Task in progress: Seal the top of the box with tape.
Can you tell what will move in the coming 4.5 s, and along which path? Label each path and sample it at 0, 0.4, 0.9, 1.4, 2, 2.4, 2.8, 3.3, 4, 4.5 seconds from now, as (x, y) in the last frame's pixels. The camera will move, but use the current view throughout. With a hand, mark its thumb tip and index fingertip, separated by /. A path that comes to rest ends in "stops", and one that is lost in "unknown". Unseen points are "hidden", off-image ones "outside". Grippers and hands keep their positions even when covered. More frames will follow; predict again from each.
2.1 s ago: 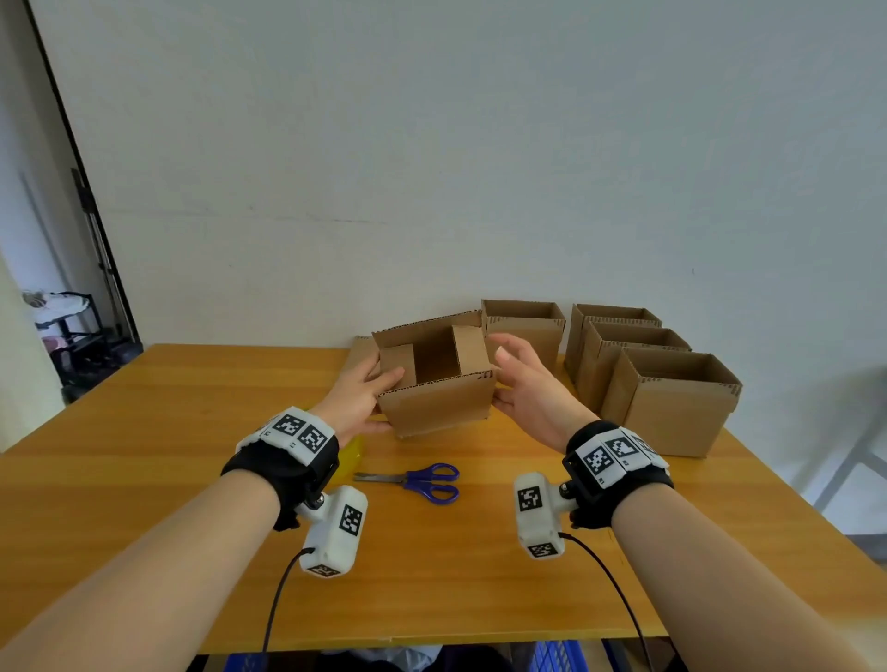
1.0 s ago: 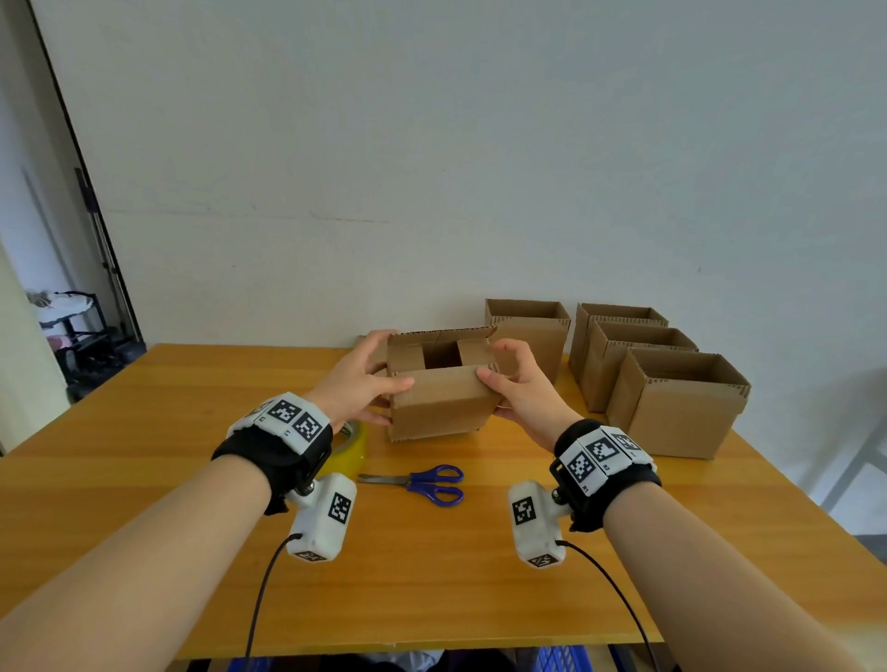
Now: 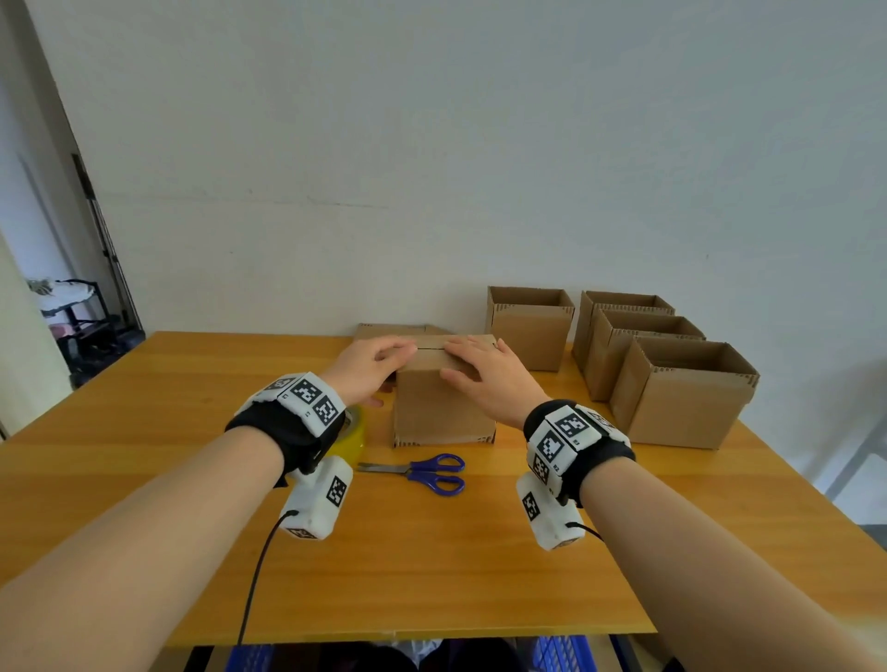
yellow tape roll: (346, 438) (333, 435) (340, 384) (425, 317) (426, 331) (421, 332) (424, 334) (415, 335) (440, 304) (444, 305)
left hand: (413, 347)/(415, 337) (366, 468)/(348, 412) (343, 391)/(348, 366) (429, 329)/(426, 302) (446, 348)/(439, 322) (448, 349)/(441, 327) (448, 345)/(440, 319) (379, 375)/(370, 301) (427, 308)/(404, 278) (426, 301)/(404, 300)
right hand: (445, 364)/(443, 339) (445, 365)/(443, 342) (443, 365)/(443, 342) (443, 368)/(446, 341) (469, 334)/(455, 326) (470, 333)/(466, 335) (478, 331)/(473, 337) (462, 330)/(469, 340) (480, 322)/(485, 333) (485, 324)/(490, 333)

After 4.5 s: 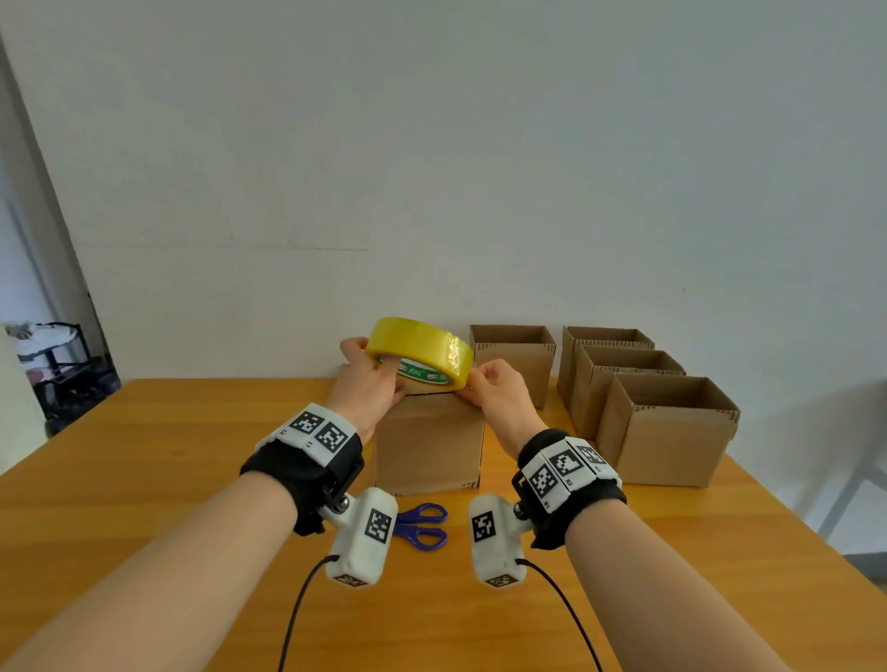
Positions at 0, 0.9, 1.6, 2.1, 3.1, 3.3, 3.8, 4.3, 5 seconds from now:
yellow tape roll: (419, 353) (416, 349) (427, 353) (434, 352) (436, 352) (437, 352) (341, 359) (315, 392) (322, 408)
left hand: (403, 346)/(382, 345) (391, 341)/(390, 345) (404, 354)/(404, 364) (412, 356)/(403, 354) (423, 345)/(412, 359) (414, 340)/(405, 359) (313, 337)/(307, 331) (285, 374)/(284, 363) (300, 394)/(293, 384)
right hand: (464, 367)/(469, 375) (491, 366)/(478, 370) (492, 384)/(491, 384) (485, 398)/(492, 397) (428, 425)/(441, 368) (434, 426)/(443, 372) (434, 424)/(455, 368) (433, 423)/(454, 368) (388, 427)/(414, 354)

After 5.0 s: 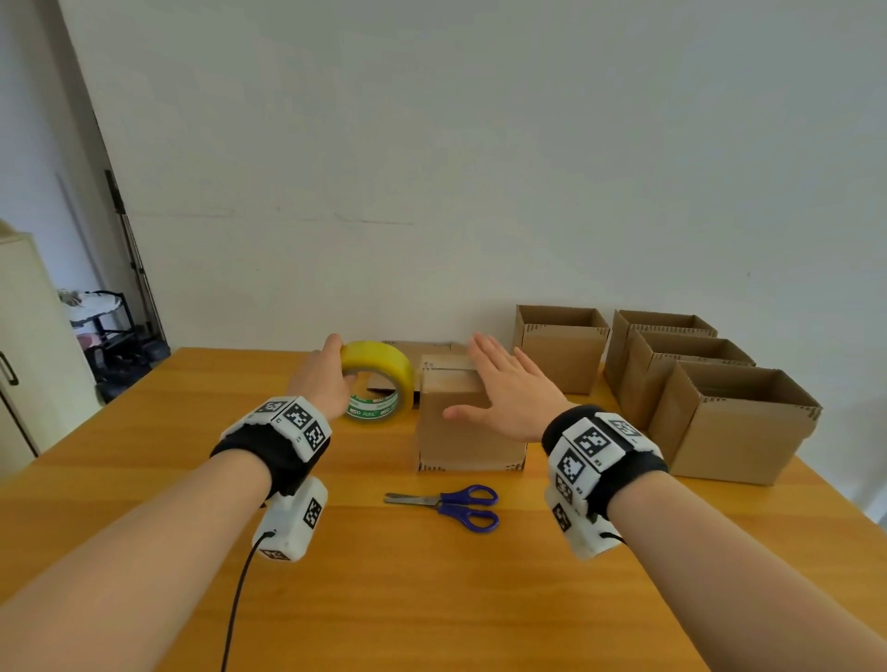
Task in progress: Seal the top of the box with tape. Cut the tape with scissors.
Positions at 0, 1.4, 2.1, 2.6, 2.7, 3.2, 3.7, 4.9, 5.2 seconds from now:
yellow tape roll: (371, 384) (365, 439) (366, 454) (359, 455) (356, 455) (354, 455) (351, 454) (336, 425) (336, 442)
blue-handled scissors: (449, 503) (449, 503) (448, 499) (449, 493) (452, 488) (449, 444) (436, 423) (462, 417) (446, 422)
left hand: (350, 369)/(343, 359) (401, 399)/(396, 390) (400, 408)/(404, 392) (395, 408)/(399, 390) (393, 408)/(396, 391) (393, 403)/(391, 388) (394, 403)/(391, 388) (379, 411)/(375, 395) (384, 413)/(372, 415)
right hand: (443, 406)/(468, 333) (438, 410)/(432, 357) (471, 498)/(479, 487) (481, 504)/(485, 499) (483, 498)/(487, 503) (438, 446)/(456, 480) (416, 417)/(434, 458) (452, 429)/(465, 451) (440, 439)/(454, 457)

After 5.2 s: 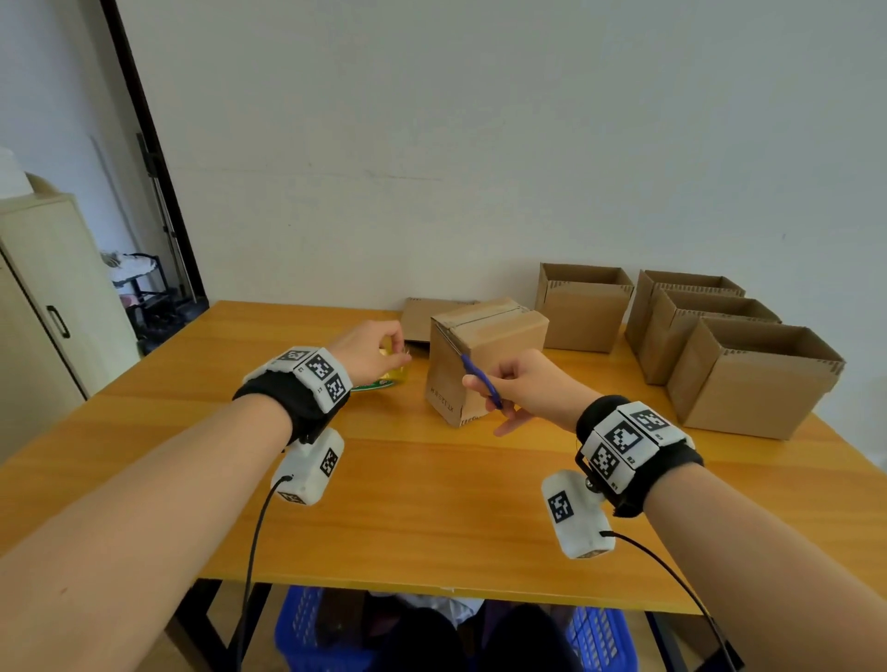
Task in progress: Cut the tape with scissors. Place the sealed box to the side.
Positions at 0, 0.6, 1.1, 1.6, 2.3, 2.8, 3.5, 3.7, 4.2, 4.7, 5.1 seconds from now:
yellow tape roll: (371, 370) (371, 405) (387, 398) stops
blue-handled scissors: (470, 366) (465, 371) (467, 375) (467, 405) (466, 432) (459, 438) stops
left hand: (411, 357)/(400, 358) (408, 414)/(411, 358) (408, 344)/(457, 320) (419, 340)/(457, 320) (460, 347)/(451, 315) (462, 341)/(450, 303) (461, 310)/(456, 284) (477, 319)/(473, 292) (480, 329)/(475, 304) (480, 327)/(471, 302) (479, 329)/(466, 304)
right hand: (464, 378)/(477, 398) (457, 387)/(473, 408) (453, 392)/(484, 414) (465, 412)/(474, 425) (491, 434)/(487, 431) (478, 445)/(475, 437) (490, 334)/(482, 331) (499, 313)/(493, 288) (482, 328)/(485, 304) (488, 332)/(519, 304) (486, 334)/(535, 304)

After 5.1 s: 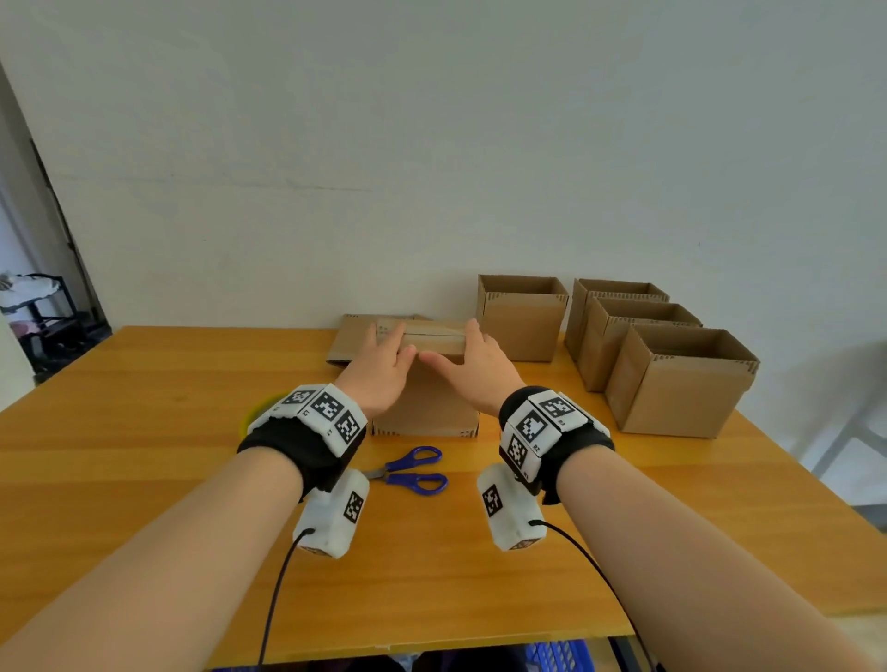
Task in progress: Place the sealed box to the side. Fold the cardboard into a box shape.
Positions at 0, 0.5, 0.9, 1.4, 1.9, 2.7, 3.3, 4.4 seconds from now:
small brown cardboard box: (427, 381) (429, 379) (459, 376) (499, 357) (519, 359) (530, 348) (541, 343) (541, 343)
brown cardboard carton: (367, 337) (367, 337) (367, 337) (367, 337) (367, 337) (367, 337) (389, 334) (377, 320)
left hand: (414, 347)/(400, 321) (429, 340)/(389, 351) (415, 321)/(430, 352) (465, 327)/(462, 339) (482, 325)/(486, 324) (459, 325)/(456, 318) (344, 321)/(353, 321) (321, 347)/(318, 331)
right hand: (421, 352)/(472, 317) (459, 316)/(475, 345) (511, 322)/(510, 345) (562, 389)/(563, 334) (567, 376)/(579, 331) (552, 320)/(577, 274) (417, 327)/(428, 302) (394, 341)/(455, 315)

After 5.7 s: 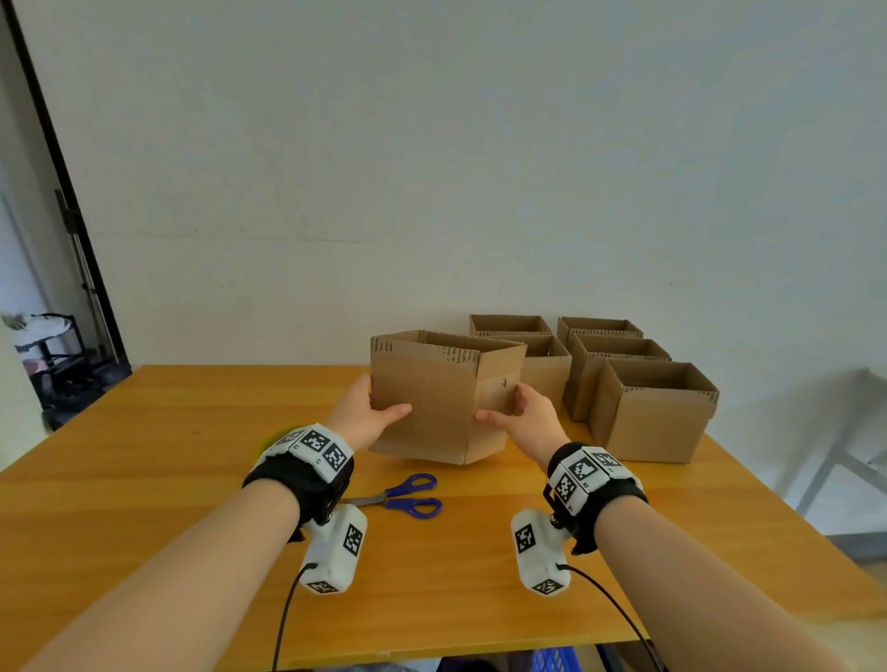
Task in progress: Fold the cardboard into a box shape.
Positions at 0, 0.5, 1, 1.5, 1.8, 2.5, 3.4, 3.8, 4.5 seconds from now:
brown cardboard carton: (443, 396) (420, 399) (419, 397) (415, 402) (413, 398) (410, 395) (403, 394) stops
left hand: (410, 402)/(389, 375) (406, 403)/(378, 370) (387, 419)/(381, 380) (395, 426)/(379, 379) (360, 343)/(366, 361) (357, 359)/(363, 350) (359, 368)/(353, 351) (367, 364)/(363, 344) (374, 392)/(357, 353)
right hand: (474, 413)/(501, 384) (439, 430)/(458, 386) (448, 418)/(477, 377) (447, 416)/(452, 376) (453, 378)/(446, 378) (471, 369)/(443, 374) (458, 369)/(450, 365) (440, 388)/(450, 368) (436, 387)/(445, 361)

